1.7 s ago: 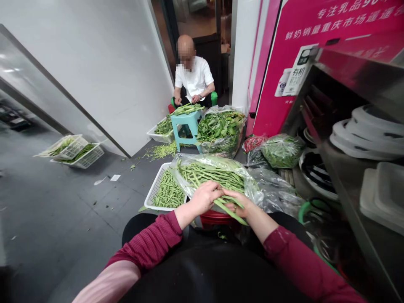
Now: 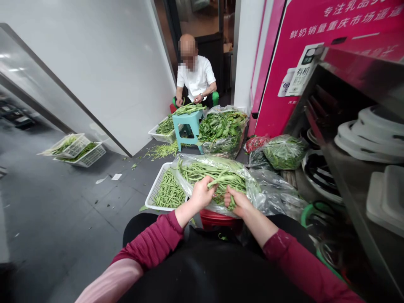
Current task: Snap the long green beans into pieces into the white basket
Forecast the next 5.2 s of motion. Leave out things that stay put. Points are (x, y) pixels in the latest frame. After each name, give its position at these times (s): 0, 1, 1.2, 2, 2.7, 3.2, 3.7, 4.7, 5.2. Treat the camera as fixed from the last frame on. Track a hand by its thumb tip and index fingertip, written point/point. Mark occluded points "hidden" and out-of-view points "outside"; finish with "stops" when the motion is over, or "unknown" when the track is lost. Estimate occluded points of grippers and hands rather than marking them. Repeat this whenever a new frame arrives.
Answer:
handful of long green beans: (229, 198) (234, 196) (234, 194) (228, 196) (241, 189) (237, 199) (238, 195) (227, 204) (229, 194)
left hand: (216, 185)/(214, 187) (220, 187)/(216, 193) (220, 192)/(217, 197) (212, 189)/(212, 186) (213, 186)/(213, 192) (212, 187)/(212, 186) (216, 188)/(214, 186) (216, 188)/(215, 186) (227, 199)/(228, 197)
right hand: (226, 183)/(228, 191) (230, 181)/(233, 183) (228, 182)/(231, 183) (227, 191)/(232, 191) (242, 175)/(238, 180) (227, 189)/(231, 195) (231, 180)/(233, 188) (220, 193)/(223, 195) (222, 188)/(226, 190)

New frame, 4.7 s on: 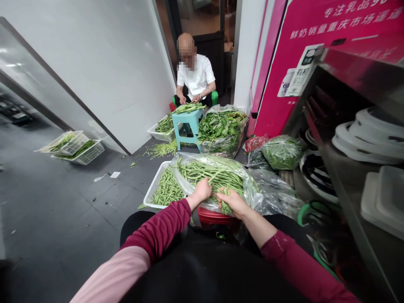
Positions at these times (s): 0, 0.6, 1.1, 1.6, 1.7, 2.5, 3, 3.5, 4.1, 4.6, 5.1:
handful of long green beans: (225, 202) (227, 193) (226, 190) (227, 204) (228, 205) (223, 200) (228, 196) (226, 189) (233, 199) (234, 212) (234, 204)
left hand: (215, 187)/(214, 185) (225, 198)/(226, 195) (210, 191)/(206, 192) (218, 198)/(220, 194) (217, 194)/(217, 194) (215, 187)/(208, 192) (213, 177)/(212, 186) (219, 191)/(217, 193) (217, 186)/(219, 181) (231, 204)/(236, 204) (206, 174)/(209, 175)
right hand: (218, 191)/(221, 194) (221, 186)/(224, 188) (227, 187)/(229, 188) (219, 196)/(218, 203) (220, 199)/(220, 203) (217, 188)/(215, 195) (224, 187)/(224, 185) (223, 184)/(225, 185) (223, 184)/(224, 189) (223, 189)/(223, 191) (225, 194)/(222, 195)

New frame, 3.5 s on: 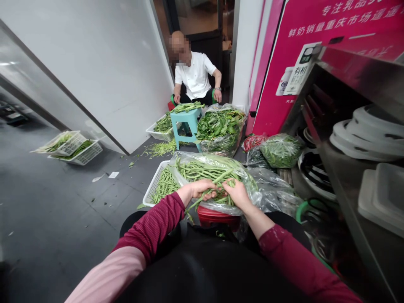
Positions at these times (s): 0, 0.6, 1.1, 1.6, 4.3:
handful of long green beans: (225, 189) (232, 198) (233, 211) (233, 203) hidden
left hand: (218, 190)/(217, 193) (216, 185)/(218, 181) (230, 203)/(236, 203) (205, 173)/(208, 174) (157, 201)/(161, 204)
right hand: (222, 183)/(224, 184) (222, 184)/(223, 188) (222, 188)/(222, 191) (224, 194)/(221, 194) unknown

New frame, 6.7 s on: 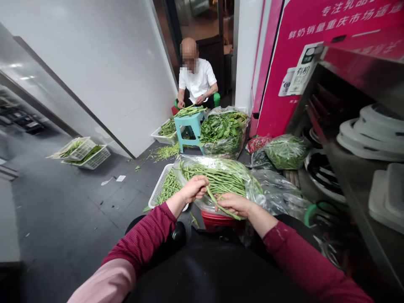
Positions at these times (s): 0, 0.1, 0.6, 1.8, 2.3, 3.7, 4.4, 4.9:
handful of long green beans: (222, 207) (224, 206) (228, 200) (238, 187) (226, 194) (229, 186) (231, 185) (234, 193)
left hand: (210, 183)/(208, 183) (210, 182)/(208, 182) (220, 193)/(222, 194) (226, 194)/(228, 196) (215, 176)/(217, 177) (217, 179)/(219, 185) (223, 195)/(223, 198) (220, 177)/(221, 178)
right hand: (217, 202)/(216, 208) (218, 200)/(219, 207) (221, 185)/(220, 192) unknown

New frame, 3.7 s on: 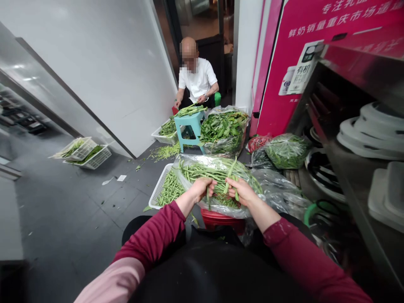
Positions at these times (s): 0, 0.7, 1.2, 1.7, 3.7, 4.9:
handful of long green beans: (229, 185) (230, 184) (233, 192) (235, 195) (233, 196) (228, 197)
left hand: (216, 178)/(218, 184) (222, 194)/(222, 197) (219, 176)/(220, 178) unknown
right hand: (225, 180)/(228, 184) (226, 178)/(230, 184) (228, 188)/(230, 190) (226, 186)/(226, 193) (225, 186)/(225, 184) (221, 189)/(219, 194)

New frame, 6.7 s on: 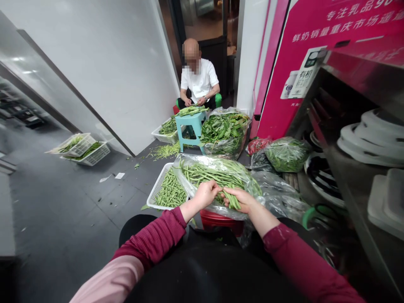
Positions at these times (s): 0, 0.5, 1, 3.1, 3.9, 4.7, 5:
handful of long green beans: (231, 200) (245, 189) (172, 193) hidden hidden hidden hidden
bundle of whole long green beans: hidden hidden hidden (198, 172) (192, 173) (183, 139) (224, 181)
left hand: (223, 188)/(218, 192) (221, 195)/(223, 189) (202, 222)/(208, 220) (193, 168)/(187, 169) (186, 170)/(183, 168) (179, 127)/(177, 120) (231, 186)/(233, 187)
right hand: (223, 190)/(222, 192) (238, 180)/(238, 175) (164, 190)/(165, 188) (223, 177)/(222, 168) (235, 172)/(236, 162) (229, 182)/(226, 173) (240, 173)/(240, 161)

